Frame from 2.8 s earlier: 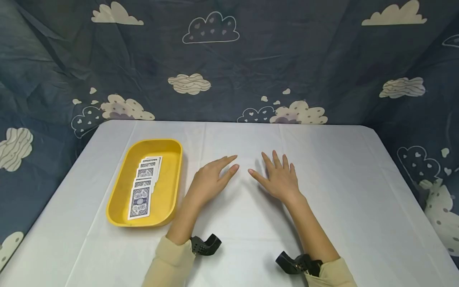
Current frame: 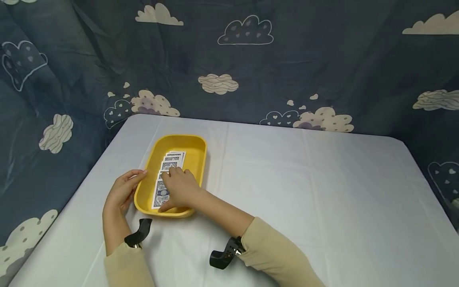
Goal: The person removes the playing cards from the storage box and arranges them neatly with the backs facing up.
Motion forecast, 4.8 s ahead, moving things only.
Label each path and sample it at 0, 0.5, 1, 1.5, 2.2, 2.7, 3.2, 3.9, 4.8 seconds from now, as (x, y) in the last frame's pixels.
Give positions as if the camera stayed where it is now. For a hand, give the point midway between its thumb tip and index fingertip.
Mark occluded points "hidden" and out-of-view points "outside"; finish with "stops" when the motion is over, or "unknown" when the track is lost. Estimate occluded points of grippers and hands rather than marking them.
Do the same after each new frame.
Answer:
blue-backed playing card: (161, 195) (160, 194) (159, 194) (160, 184) (244, 172) (248, 177) stops
right hand: (170, 193) (170, 193) (168, 194) (169, 185) (247, 172) (253, 179) (248, 174) (185, 175) (169, 194)

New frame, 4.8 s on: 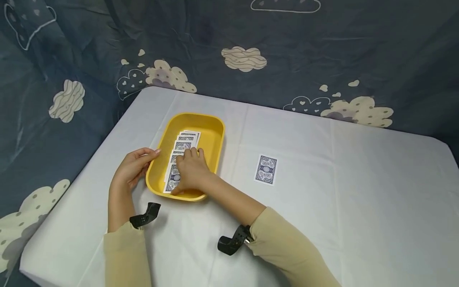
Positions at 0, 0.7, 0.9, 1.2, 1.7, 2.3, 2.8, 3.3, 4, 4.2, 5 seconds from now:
blue-backed playing card: (173, 179) (193, 156) (233, 147) (288, 162) (297, 175) stops
blue-backed playing card: hidden (178, 169) (178, 169) (178, 169) (178, 169) (178, 169) (178, 169) (178, 169) (174, 170) (173, 168) (248, 145)
right hand: (183, 179) (201, 158) (239, 150) (291, 163) (301, 176) (291, 160) (223, 159) (186, 164) (185, 171) (184, 168) (256, 148)

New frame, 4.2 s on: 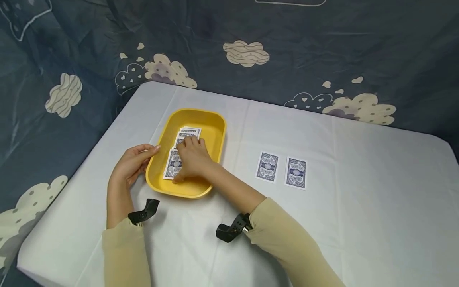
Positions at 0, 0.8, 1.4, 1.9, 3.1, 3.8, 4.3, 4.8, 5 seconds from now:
blue-backed playing card: (173, 165) (249, 142) (324, 175) stops
blue-backed playing card: hidden (177, 162) (177, 162) (177, 162) (177, 162) (177, 162) (174, 167) (174, 173) (173, 175)
right hand: (183, 165) (257, 145) (329, 176) (330, 179) (240, 144) (179, 163) (182, 168) (181, 172) (180, 173)

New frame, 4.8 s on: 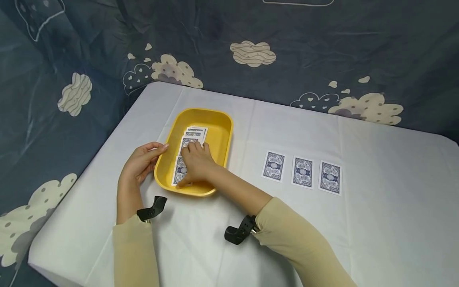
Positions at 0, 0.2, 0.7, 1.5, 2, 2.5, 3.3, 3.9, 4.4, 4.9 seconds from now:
blue-backed playing card: (181, 171) (180, 173) (182, 166) (303, 149) (361, 184) stops
right hand: (188, 171) (187, 172) (187, 166) (306, 150) (361, 185) (362, 185) (299, 150) (205, 149) (194, 153) (195, 155)

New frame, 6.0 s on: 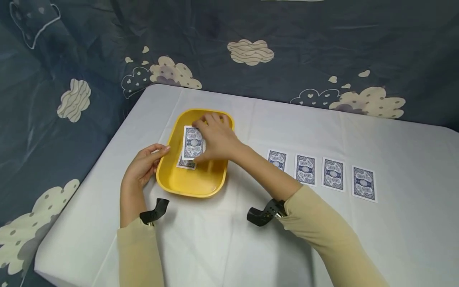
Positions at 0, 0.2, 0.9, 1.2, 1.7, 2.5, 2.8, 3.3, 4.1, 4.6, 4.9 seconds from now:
blue-backed playing card: (194, 143) (214, 136) (367, 163) (394, 188) (401, 188) stops
blue-backed playing card: (186, 160) (186, 160) (186, 160) (186, 160) (186, 160) (186, 160) (186, 160) (186, 160) (186, 158) (225, 145) (298, 139)
right hand: (201, 144) (222, 138) (371, 166) (398, 191) (401, 185) (289, 138) (239, 136) (196, 152) (195, 158) (233, 145) (305, 142)

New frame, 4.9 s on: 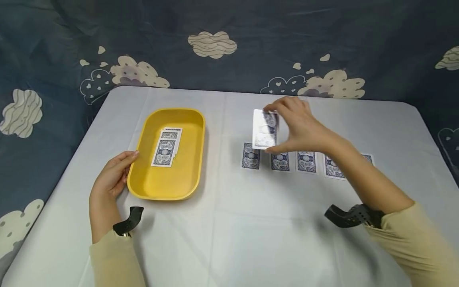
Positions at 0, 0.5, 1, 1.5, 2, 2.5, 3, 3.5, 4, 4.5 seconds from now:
blue-backed playing card: (265, 130) (382, 156) (396, 171) (395, 170) stops
right hand: (272, 132) (386, 158) (396, 171) (394, 171) (360, 148) (260, 133) (192, 136) (168, 155) (170, 156) (167, 149)

